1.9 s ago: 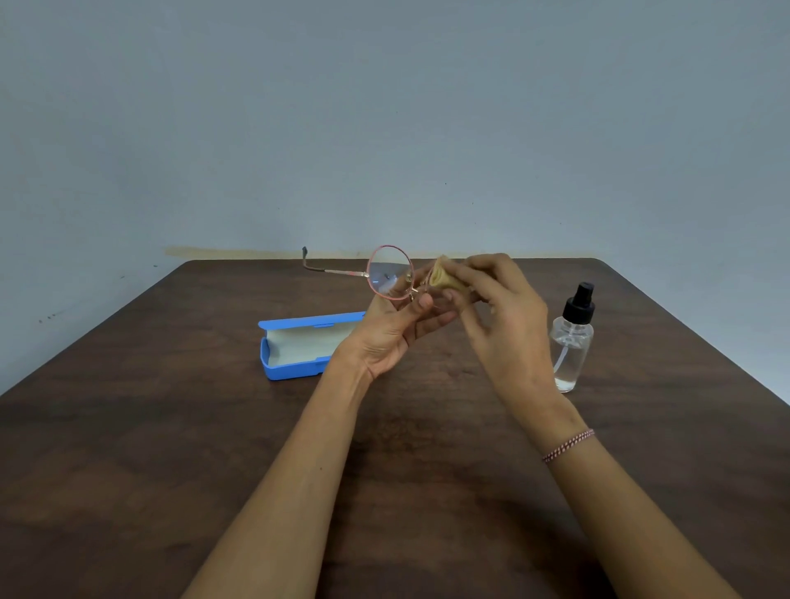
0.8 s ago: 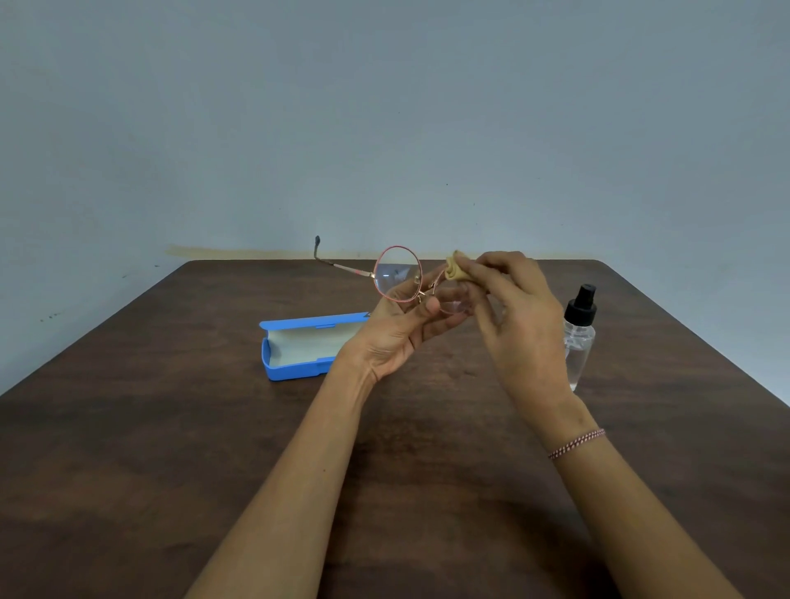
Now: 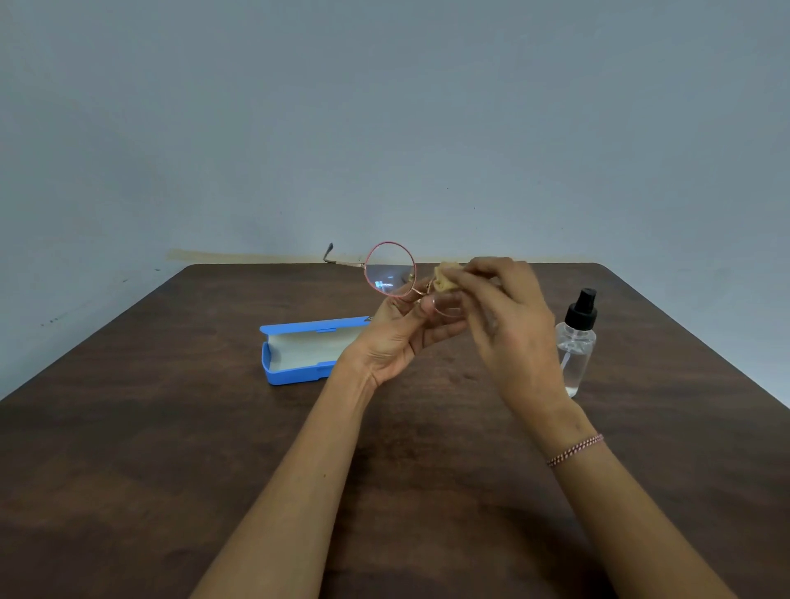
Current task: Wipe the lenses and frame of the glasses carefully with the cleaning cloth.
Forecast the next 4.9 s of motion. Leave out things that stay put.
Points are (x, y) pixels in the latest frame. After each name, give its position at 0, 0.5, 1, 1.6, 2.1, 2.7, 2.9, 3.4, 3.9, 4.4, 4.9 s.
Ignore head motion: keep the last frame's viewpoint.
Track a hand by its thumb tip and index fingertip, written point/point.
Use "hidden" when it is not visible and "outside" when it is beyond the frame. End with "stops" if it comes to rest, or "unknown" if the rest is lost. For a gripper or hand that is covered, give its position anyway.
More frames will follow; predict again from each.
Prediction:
round pink wire-frame glasses: (420, 291) (433, 302) (416, 270) (406, 280) (415, 287) (416, 284) (398, 277) (407, 275) (405, 284) (408, 287) (422, 285)
yellow cleaning cloth: (446, 277) (451, 286) (420, 291) (420, 300) (449, 274) (448, 278) (424, 295) (483, 274) (462, 307) (469, 306) (488, 286)
left hand: (446, 303)/(463, 276) (455, 315)/(465, 296) (452, 307)/(463, 290) (434, 307)/(452, 299) (436, 296)/(454, 270) (444, 294)/(460, 271) (427, 286)/(444, 258) (433, 281)/(445, 246) (426, 294)/(444, 258) (426, 295)/(448, 263) (428, 289)/(450, 277)
right hand: (468, 291)/(453, 263) (479, 291)/(455, 271) (447, 302)/(426, 281) (450, 308)/(420, 286) (476, 287)/(460, 258) (465, 288)/(458, 260) (440, 304)/(430, 278) (486, 269)/(496, 254) (465, 297)/(454, 293) (465, 298)/(460, 293) (488, 281)/(518, 270)

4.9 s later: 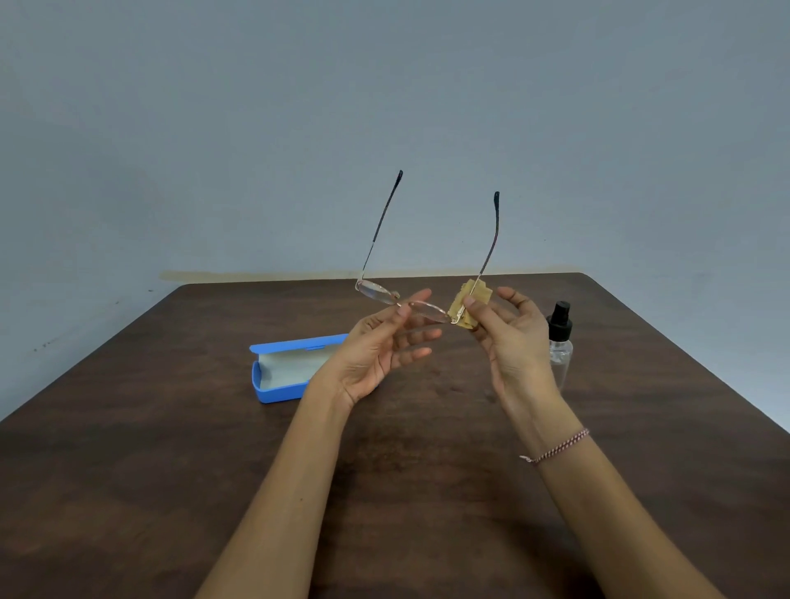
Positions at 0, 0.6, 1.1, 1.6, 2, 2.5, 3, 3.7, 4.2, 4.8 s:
round pink wire-frame glasses: (405, 303) (408, 309) (399, 307) (407, 313) (397, 320) (401, 320) (399, 319) (407, 326) (384, 312) (397, 320)
yellow cleaning cloth: (468, 303) (467, 300) (458, 299) (463, 309) (450, 307) (464, 270) (464, 279) (513, 251) (440, 309) (459, 284)
left hand: (410, 307)/(431, 294) (427, 322)/(431, 306) (425, 320)/(423, 303) (433, 327)/(431, 310) (426, 328)/(422, 311) (426, 330)/(424, 311) (425, 331)/(424, 314) (430, 344)/(435, 322) (410, 325)/(409, 308) (425, 330)/(425, 319)
right hand: (467, 298)/(495, 286) (464, 300)/(491, 286) (471, 300)/(464, 291) (454, 311)/(461, 301) (454, 313)/(449, 303) (464, 272)/(464, 261) (462, 284)/(465, 273) (506, 252)/(515, 237) (436, 317)/(435, 305) (454, 291)/(458, 277)

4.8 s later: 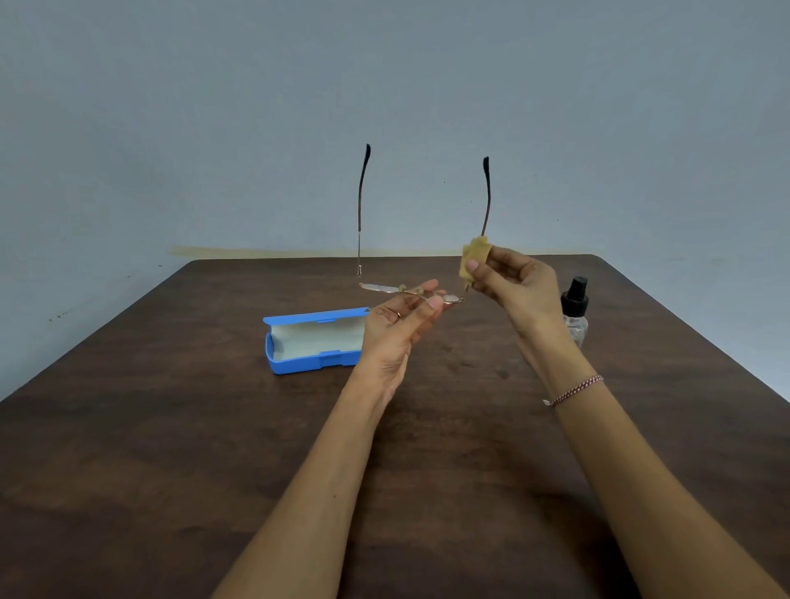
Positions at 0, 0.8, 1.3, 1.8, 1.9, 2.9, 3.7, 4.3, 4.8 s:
round pink wire-frame glasses: (411, 293) (411, 292) (435, 310) (409, 293) (414, 293) (444, 294) (454, 313) (460, 320) (454, 313)
yellow cleaning cloth: (474, 257) (473, 257) (541, 204) (466, 265) (473, 262) (507, 218) (429, 278) (435, 277) (417, 284)
left hand: (440, 302)/(440, 292) (437, 302)/(439, 290) (459, 326)/(461, 312) (437, 306)/(436, 293) (440, 305)/(438, 291) (419, 297)/(416, 282) (449, 314)/(440, 294) (455, 319)/(448, 302) (446, 316)/(443, 304)
right hand: (469, 264)/(474, 250) (464, 265)/(472, 249) (525, 220)/(540, 202) (456, 278)/(463, 266) (463, 272)/(470, 260) (497, 231)/(504, 218) (434, 284)/(425, 277) (434, 278)/(430, 273) (416, 294)/(414, 282)

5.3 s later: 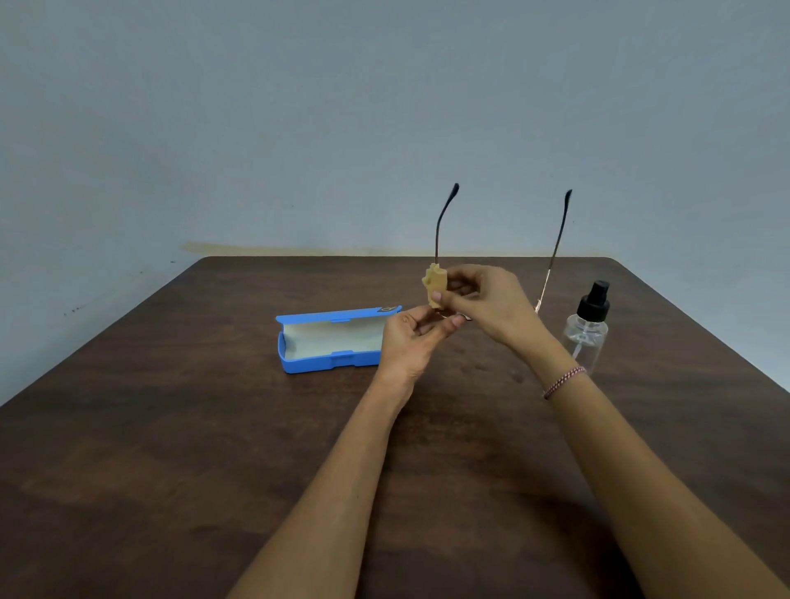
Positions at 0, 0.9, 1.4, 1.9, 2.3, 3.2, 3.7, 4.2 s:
round pink wire-frame glasses: (469, 317) (477, 317) (488, 324) (473, 319) (458, 317) (472, 319) (470, 316) (455, 317)
yellow cleaning cloth: (434, 284) (440, 275) (447, 260) (444, 271) (437, 284) (495, 226) (505, 216) (436, 286)
left hand: (460, 319)/(458, 305) (465, 319)/(461, 304) (466, 321)/(462, 305) (466, 321)/(454, 302) (461, 319)/(448, 300) stops
right hand: (431, 295)/(431, 281) (437, 284)/(436, 271) (442, 270)/(444, 254) (433, 285)/(441, 268) (424, 302)/(438, 286) (476, 231)/(493, 220) (483, 227)/(493, 218) (428, 308)/(433, 290)

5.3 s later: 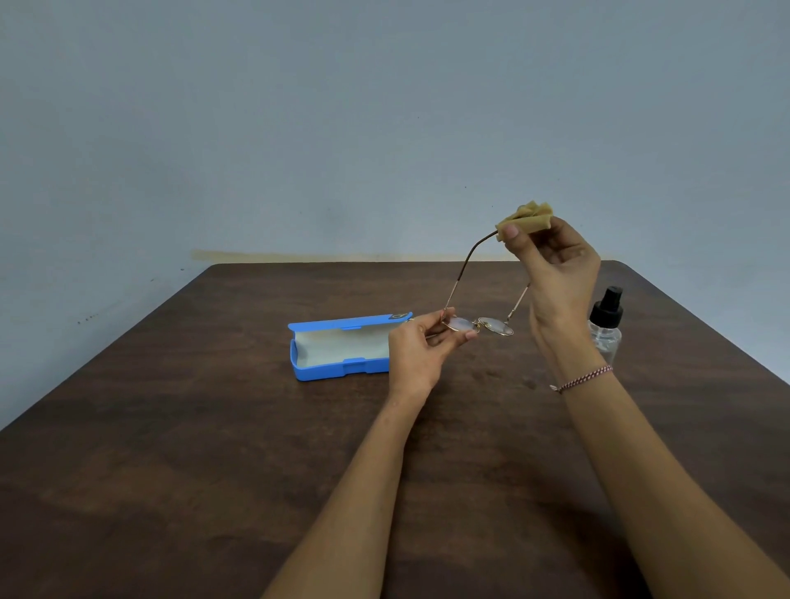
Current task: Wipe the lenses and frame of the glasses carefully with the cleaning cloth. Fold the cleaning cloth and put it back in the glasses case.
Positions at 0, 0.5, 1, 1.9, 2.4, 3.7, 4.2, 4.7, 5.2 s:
round pink wire-frame glasses: (478, 325) (476, 322) (468, 324) (499, 382) (495, 398) stops
yellow cleaning cloth: (526, 220) (544, 225) (516, 342) (570, 386) (562, 405) (477, 406) (429, 421) (435, 421) (436, 418)
left hand: (469, 333)/(446, 308) (470, 329)/(448, 306) (458, 333)/(438, 312) (469, 356)/(469, 374) (462, 357)/(445, 393) (464, 400)/(461, 405) (421, 407)/(416, 403) (423, 410)/(422, 400) (411, 402)/(407, 389)
right hand: (503, 229)/(514, 222) (525, 232)/(536, 224) (511, 337)/(503, 322) (538, 384)/(539, 378) (535, 393)/(534, 391) (470, 408)/(491, 389) (453, 403)/(465, 390) (477, 410)/(456, 383) (450, 427)/(456, 388)

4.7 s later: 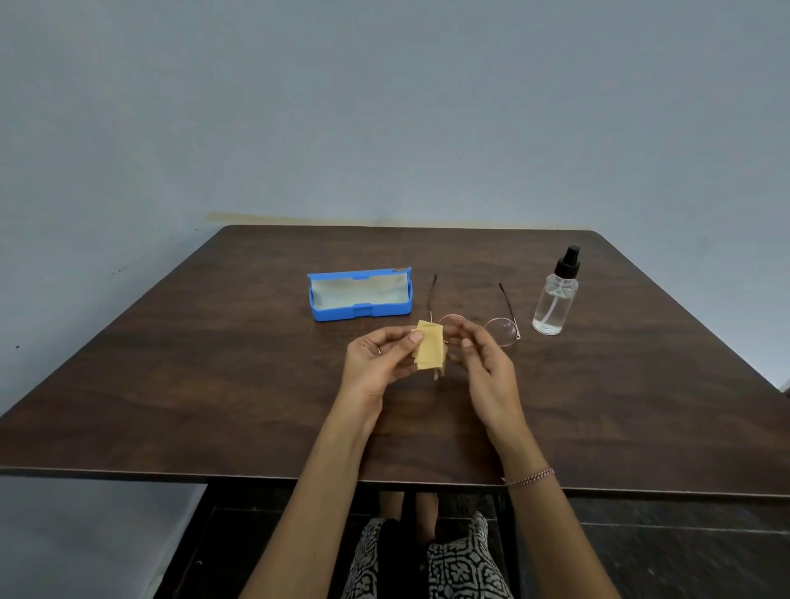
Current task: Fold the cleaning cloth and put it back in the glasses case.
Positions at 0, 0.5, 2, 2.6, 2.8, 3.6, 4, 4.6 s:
yellow cleaning cloth: (430, 346) (431, 342) (356, 290) (358, 297) (355, 297) (357, 306) (363, 308) (342, 307)
left hand: (421, 336)/(420, 329) (412, 329)/(409, 319) (323, 285)/(306, 278) (323, 292)/(318, 283) (317, 292)/(313, 284) (314, 294)/(313, 287) (315, 292)/(312, 291) (419, 305)/(420, 308)
right hand: (461, 339)/(446, 319) (441, 348)/(446, 322) (402, 283)/(403, 271) (400, 289)/(401, 268) (396, 292)/(409, 269) (405, 298)/(407, 270) (415, 294)/(412, 276) (523, 294)/(513, 286)

